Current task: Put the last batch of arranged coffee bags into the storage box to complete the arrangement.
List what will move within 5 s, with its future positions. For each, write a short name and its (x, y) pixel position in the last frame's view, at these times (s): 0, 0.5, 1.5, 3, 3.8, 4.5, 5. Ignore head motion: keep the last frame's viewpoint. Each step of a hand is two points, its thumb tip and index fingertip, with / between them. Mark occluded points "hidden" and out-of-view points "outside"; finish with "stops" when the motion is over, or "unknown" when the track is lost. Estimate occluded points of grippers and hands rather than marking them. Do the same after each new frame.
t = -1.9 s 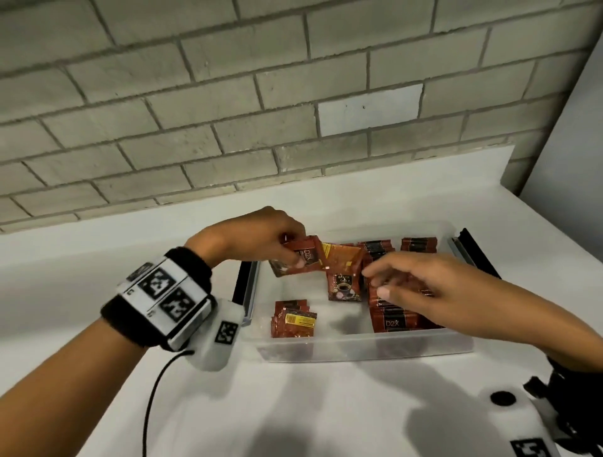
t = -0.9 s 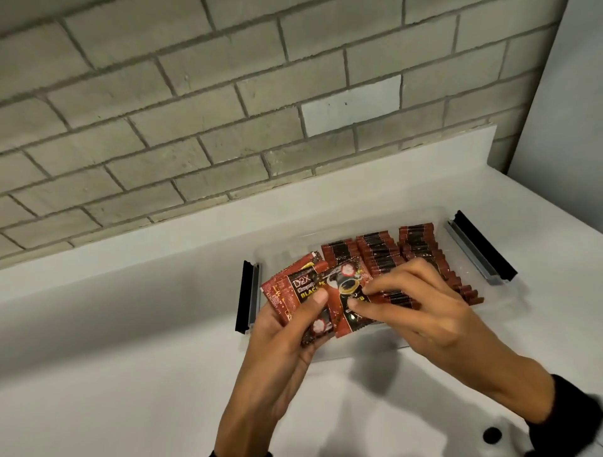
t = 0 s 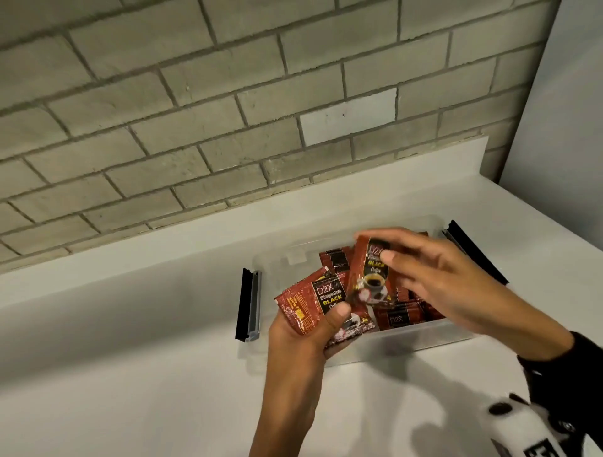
bunch of red coffee sachets: (339, 297) (362, 308) (383, 318) (400, 345) (375, 345) (331, 277) (343, 311)
left hand: (350, 308)/(333, 279) (348, 301)/(354, 284) (375, 317)/(364, 290) (412, 346)/(384, 294) (390, 335)/(373, 286) (344, 271)/(337, 250) (329, 304)/(321, 302)
right hand: (385, 254)/(359, 236) (385, 279)/(376, 267) (429, 326)/(410, 320) (403, 315)/(392, 294) (377, 397)/(350, 291) (341, 278)/(326, 259) (348, 303)/(350, 298)

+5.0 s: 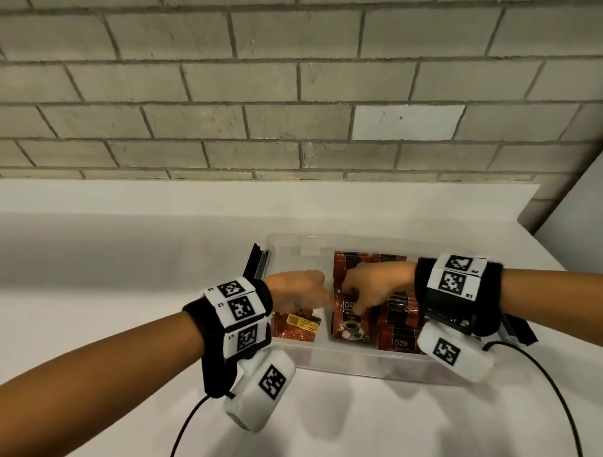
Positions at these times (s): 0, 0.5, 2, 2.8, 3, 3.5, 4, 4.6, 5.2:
bunch of red coffee sachets: (351, 318) (352, 285) (358, 312) (358, 312) (358, 312) hidden hidden hidden hidden
bunch of red coffee sachets: (296, 325) (296, 325) (306, 327) (312, 335) (354, 322) (385, 364) (394, 377) (433, 430) outside
left hand: (334, 307)/(324, 302) (317, 312)/(353, 304) (282, 319)/(307, 306) (309, 343)/(314, 323) (346, 326)/(362, 291) (359, 354)/(368, 308) (374, 369)/(368, 315) (379, 363)/(378, 324) (373, 375)/(364, 328)
right hand: (353, 311)/(356, 307) (361, 276)/(353, 271) (412, 302)/(403, 302) (412, 341)/(401, 330) (403, 318)/(380, 288) (392, 314)/(387, 295) (420, 365)/(406, 359) (443, 358)/(439, 309) (481, 398)/(495, 399)

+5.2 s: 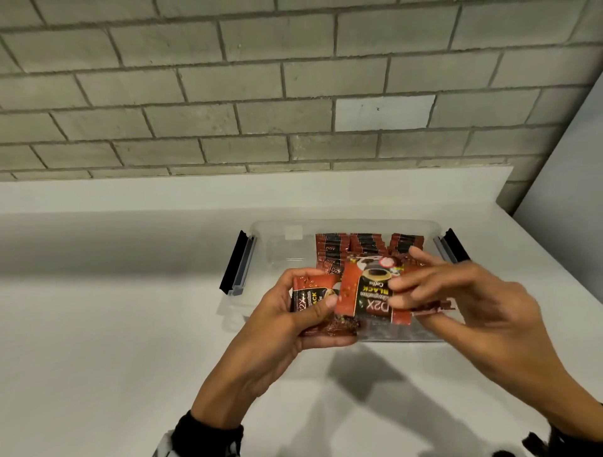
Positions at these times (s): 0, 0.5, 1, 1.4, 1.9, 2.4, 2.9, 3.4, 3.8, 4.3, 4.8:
bunch of red coffee sachets: (349, 296) (337, 300) (320, 282) (334, 288) (353, 299) (354, 293) (351, 282) (339, 299) (343, 295) (357, 298) (367, 292)
left hand: (338, 308)/(334, 277) (351, 316)/(340, 268) (328, 299)/(314, 253) (327, 308)/(296, 256) (363, 327)/(330, 269) (345, 310)/(316, 264) (336, 294)/(313, 264) (348, 293)/(348, 263) (354, 312)/(336, 267) (342, 302)/(333, 251) (357, 322)/(340, 284)
right hand: (411, 306)/(415, 298) (405, 320)/(364, 307) (423, 302)/(396, 280) (431, 302)/(409, 262) (391, 291)/(392, 261) (399, 288)/(390, 278) (424, 269)/(402, 251) (384, 308)/(354, 305) (363, 299)/(378, 227) (378, 287)/(363, 257) (394, 273)/(382, 229)

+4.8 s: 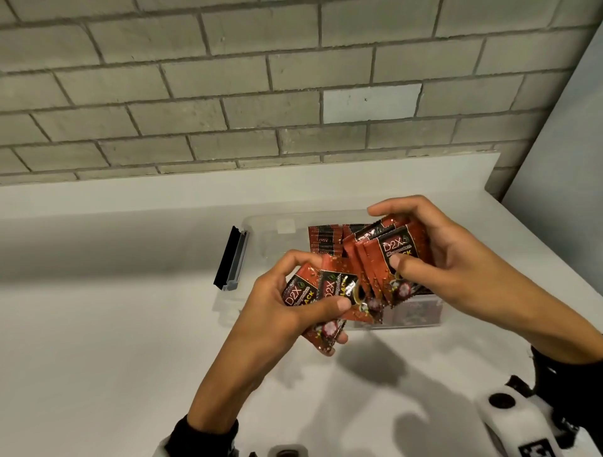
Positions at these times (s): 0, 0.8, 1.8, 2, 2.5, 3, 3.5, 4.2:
bunch of red coffee sachets: (358, 278) (363, 279) (349, 306) (337, 310) (319, 223) (323, 285) (326, 269) (329, 281)
left hand: (350, 308)/(332, 272) (344, 291)/(354, 272) (358, 312)/(365, 286) (349, 320)/(360, 305) (325, 220)/(328, 205) (304, 277)/(297, 268) (307, 291)/(329, 282) (314, 288)/(341, 271)
right hand: (384, 259)/(370, 216) (377, 264)/(360, 239) (344, 361)/(310, 287) (340, 373)/(313, 299) (318, 232)/(318, 221) (330, 295)/(328, 283) (331, 275)/(319, 230) (334, 256)/(327, 242)

